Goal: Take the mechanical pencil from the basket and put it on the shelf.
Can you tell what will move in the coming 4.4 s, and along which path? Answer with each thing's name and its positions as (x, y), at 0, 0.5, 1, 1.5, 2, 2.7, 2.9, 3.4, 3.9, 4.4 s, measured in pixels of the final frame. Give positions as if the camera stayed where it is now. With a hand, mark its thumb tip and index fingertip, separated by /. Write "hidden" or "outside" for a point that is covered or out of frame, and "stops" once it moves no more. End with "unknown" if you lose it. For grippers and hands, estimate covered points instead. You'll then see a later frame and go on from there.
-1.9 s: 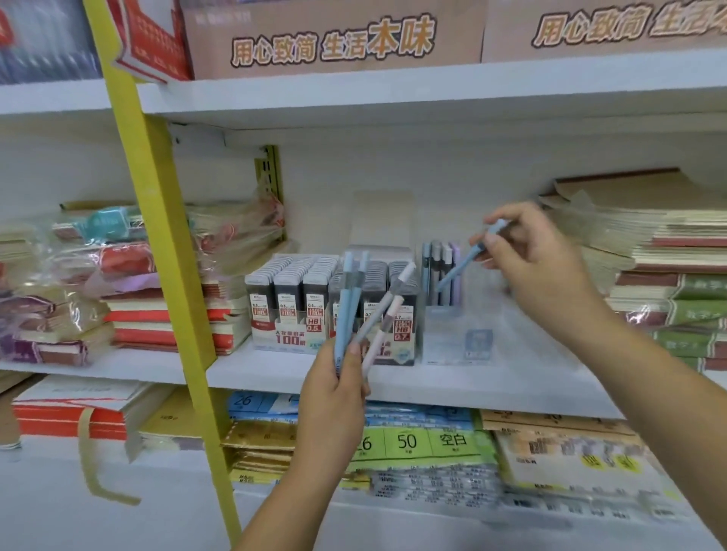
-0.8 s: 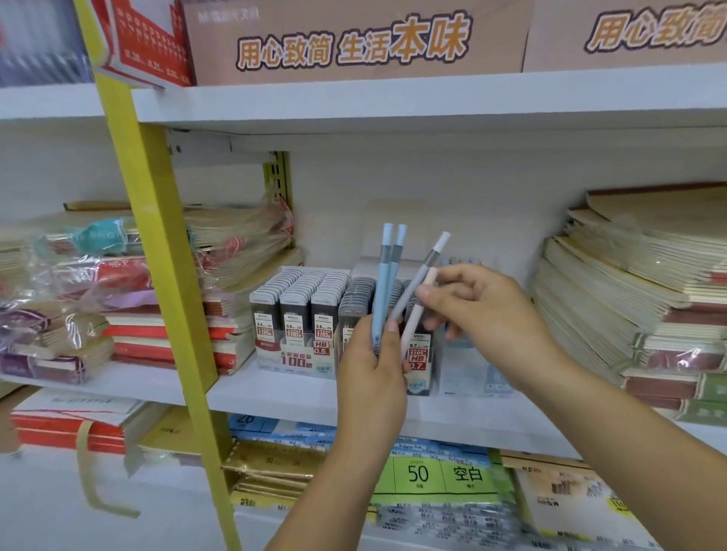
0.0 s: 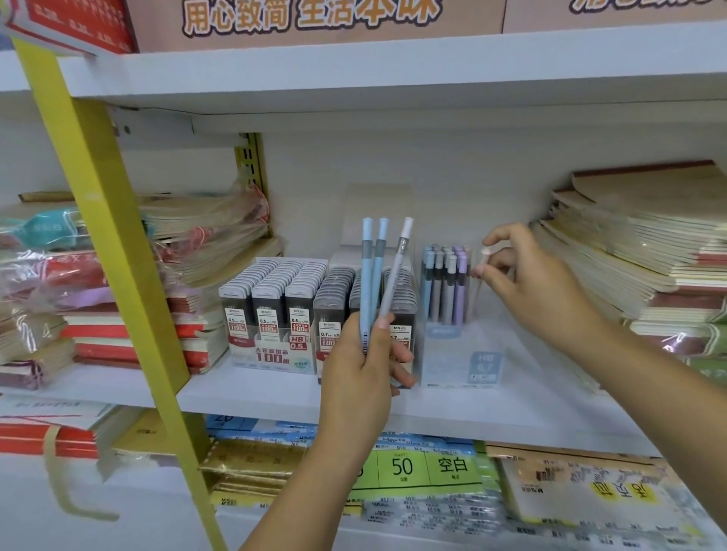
gray mechanical pencil: (393, 276) (421, 283) (465, 286) (453, 298) hidden hidden hidden hidden hidden hidden
blue mechanical pencil: (376, 278) (403, 280) (390, 293) (390, 296) (423, 284) (433, 290) (429, 293) hidden hidden hidden
blue mechanical pencil: (366, 282) (386, 287) (378, 298) (377, 303) (388, 297) (366, 307) (366, 309) (406, 298) (470, 242) (438, 292)
left hand: (381, 315)/(396, 320) (403, 321)/(419, 322) (392, 328)/(410, 334) (389, 333)/(408, 336) (403, 333)/(426, 336) (378, 340)/(398, 347) (378, 340)/(398, 349) (410, 333)/(430, 344) (424, 332)/(393, 269) (426, 355)/(392, 289)
right hand: (475, 269)/(483, 250) (452, 250)/(454, 220) (465, 264)/(464, 243) (448, 281)/(455, 261) (449, 242)/(452, 220) (436, 273)/(445, 254) (428, 273)/(432, 252) (439, 253)/(429, 224) (483, 215)/(505, 188) (434, 282)/(446, 262)

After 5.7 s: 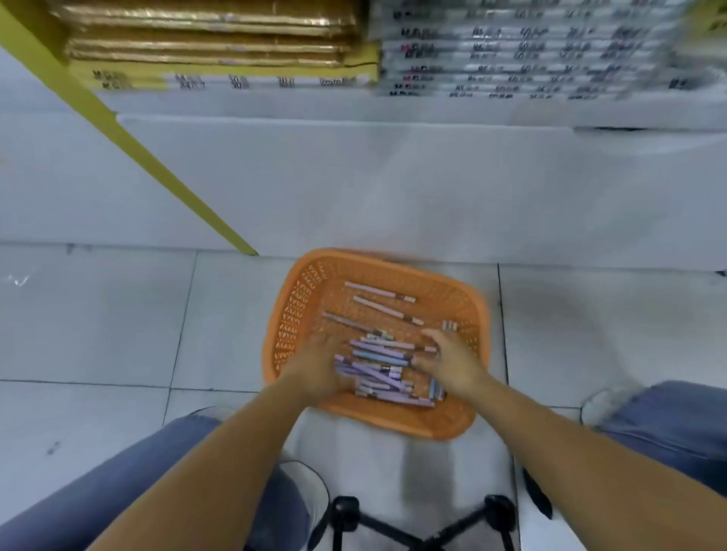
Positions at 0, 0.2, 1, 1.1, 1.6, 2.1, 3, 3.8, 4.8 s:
pale pink mechanical pencil: hidden hidden (405, 314) (421, 296) (523, 246) hidden hidden hidden hidden
purple mechanical pencil: hidden hidden (401, 315) (414, 296) (488, 225) outside outside hidden hidden
blue mechanical pencil: (381, 358) (381, 358) (394, 315) (406, 295) (473, 227) outside outside hidden hidden
purple mechanical pencil: hidden hidden (371, 340) (377, 327) (395, 296) (451, 193) hidden hidden hidden
left hand: (357, 382)/(345, 334) (352, 381)/(341, 339) (345, 342)/(342, 337) (344, 334)/(341, 332) (378, 318)/(377, 323) (482, 249)/(434, 269) unknown
right hand: (410, 359)/(419, 331) (388, 372)/(397, 333) (396, 330)/(403, 337) (406, 313)/(402, 313) (456, 263)/(458, 257) (589, 102)/(580, 103) (472, 22)/(485, 92) unknown

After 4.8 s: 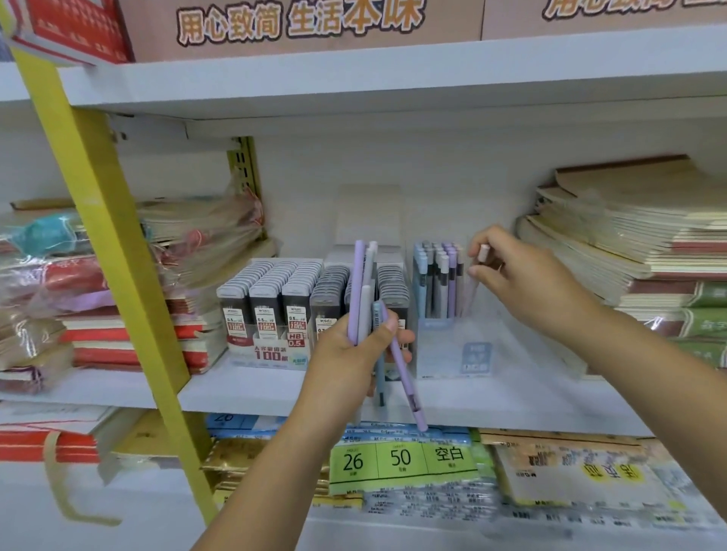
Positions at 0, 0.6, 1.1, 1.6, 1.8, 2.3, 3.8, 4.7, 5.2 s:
purple mechanical pencil: (403, 373) (402, 378) (410, 355) (465, 308) (499, 254) (462, 283) hidden hidden hidden
blue mechanical pencil: (381, 354) (377, 362) (390, 360) (382, 402) (379, 393) (375, 393) (483, 238) (422, 286) hidden
gray mechanical pencil: (370, 275) (361, 277) (350, 279) (389, 294) (379, 291) (373, 292) (374, 298) (365, 316) (384, 314)
gray mechanical pencil: (366, 324) (359, 330) (360, 347) (377, 343) (367, 338) (361, 339) (366, 338) (346, 366) (359, 362)
purple mechanical pencil: (356, 300) (348, 305) (338, 308) (368, 321) (356, 316) (351, 318) (355, 326) (338, 326) (346, 322)
left hand: (389, 317)/(395, 321) (383, 319)/(389, 321) (385, 317)/(392, 317) (399, 337)/(403, 334) (391, 326)/(394, 326) (385, 328)/(391, 329) (380, 330)/(385, 340) (362, 338)/(368, 342) (380, 336)/(385, 335)
right hand: (468, 270)/(472, 257) (460, 276)/(467, 256) (429, 402)/(431, 379) (501, 283)/(490, 279) (506, 227)/(502, 225) (452, 263)/(466, 245) (508, 220)/(500, 210) (414, 267)/(428, 251) (433, 264)/(427, 249)

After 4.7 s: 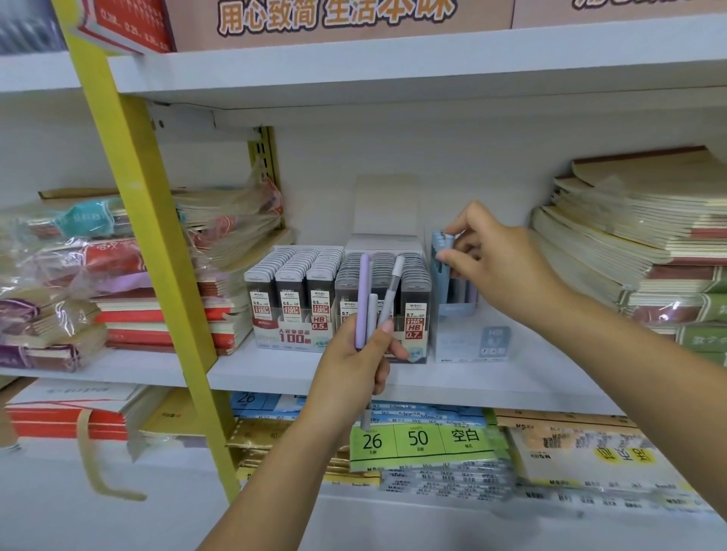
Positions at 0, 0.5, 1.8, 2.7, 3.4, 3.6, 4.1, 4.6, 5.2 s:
gray mechanical pencil: (389, 300) (408, 297) (475, 275) hidden hidden hidden hidden hidden hidden
gray mechanical pencil: (370, 347) (384, 343) (397, 337) (454, 332) (507, 241) (484, 265) (468, 281) hidden hidden
gray mechanical pencil: hidden (382, 292) (393, 304) (385, 316) (399, 300) (399, 299) (398, 307) (424, 304) (465, 326)
purple mechanical pencil: (362, 309) (371, 305) (371, 308) (374, 318) (384, 303) (385, 303) (384, 311) (406, 306) (382, 318)
left hand: (386, 321)/(391, 324) (405, 317)/(408, 317) (403, 328)/(419, 323) (406, 338)/(416, 338) (397, 312)/(416, 316) (397, 311)/(416, 315) (396, 318)/(418, 317) (418, 319)/(443, 315) (395, 335)/(395, 340)
right hand: (436, 253)/(450, 236) (457, 249)/(450, 235) (465, 263)/(477, 241) (490, 318)/(485, 304) (507, 224)/(531, 162) (477, 256)/(479, 214) (469, 269)/(472, 230) (468, 271)/(461, 240) (484, 319)/(485, 290)

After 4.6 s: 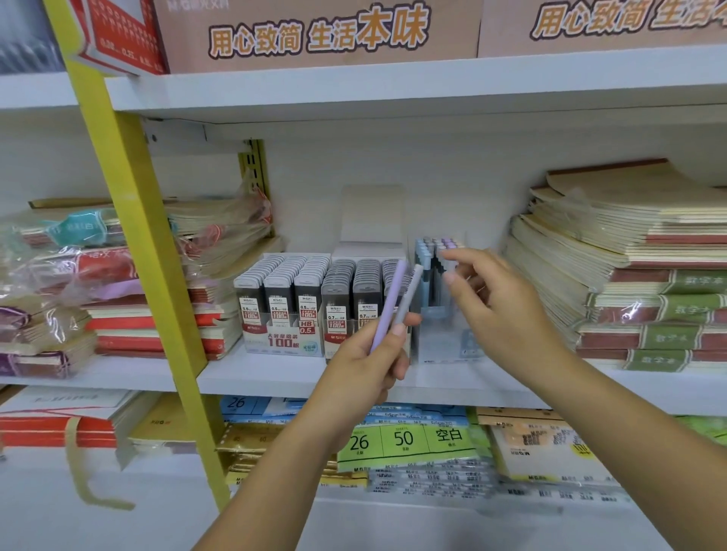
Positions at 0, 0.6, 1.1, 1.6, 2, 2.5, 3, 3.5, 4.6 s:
gray mechanical pencil: (404, 307) (443, 327) (450, 303) (449, 352) (465, 276) (454, 293) hidden hidden hidden
purple mechanical pencil: (387, 309) (365, 321) (372, 311) (379, 302) (379, 305) (379, 313) (416, 309) (430, 326) (466, 278)
left hand: (399, 321)/(422, 317) (378, 337)/(379, 342) (379, 324)/(387, 324) (386, 309)/(399, 309) (373, 315)/(395, 314) (374, 322)/(392, 319) (404, 323)/(427, 320) (398, 326)/(395, 314) (416, 337)/(415, 300)
right hand: (445, 275)/(438, 246) (460, 320)/(461, 293) (467, 294)/(466, 285) (423, 330)/(405, 280) (465, 263)/(465, 229) (442, 285)/(448, 256) (440, 285)/(434, 254) (476, 332)/(470, 320) (463, 273)/(468, 243)

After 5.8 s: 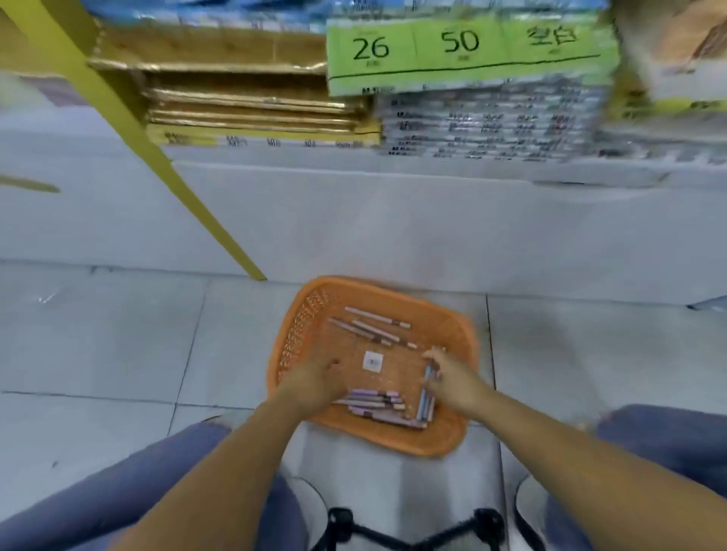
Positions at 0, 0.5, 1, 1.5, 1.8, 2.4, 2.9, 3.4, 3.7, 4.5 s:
pale pink mechanical pencil: (433, 398) (433, 398) (437, 402) (430, 353) (439, 276) (543, 44) outside hidden hidden hidden
bunch of pastel mechanical pencils: (371, 399) (373, 398) (370, 382) (376, 315) (389, 245) outside hidden hidden hidden hidden
blue and gray mechanical pencils: (425, 394) (420, 364) (418, 364) (419, 335) (443, 261) outside hidden hidden hidden hidden
left hand: (345, 390)/(336, 360) (359, 412)/(354, 381) (350, 385)/(348, 379) (378, 337)/(378, 350) (411, 273)/(415, 258) outside/(624, 9) outside unknown
right hand: (422, 380)/(420, 357) (407, 377)/(431, 347) (413, 368)/(418, 363) (417, 327)/(408, 322) (441, 237)/(430, 230) outside unknown

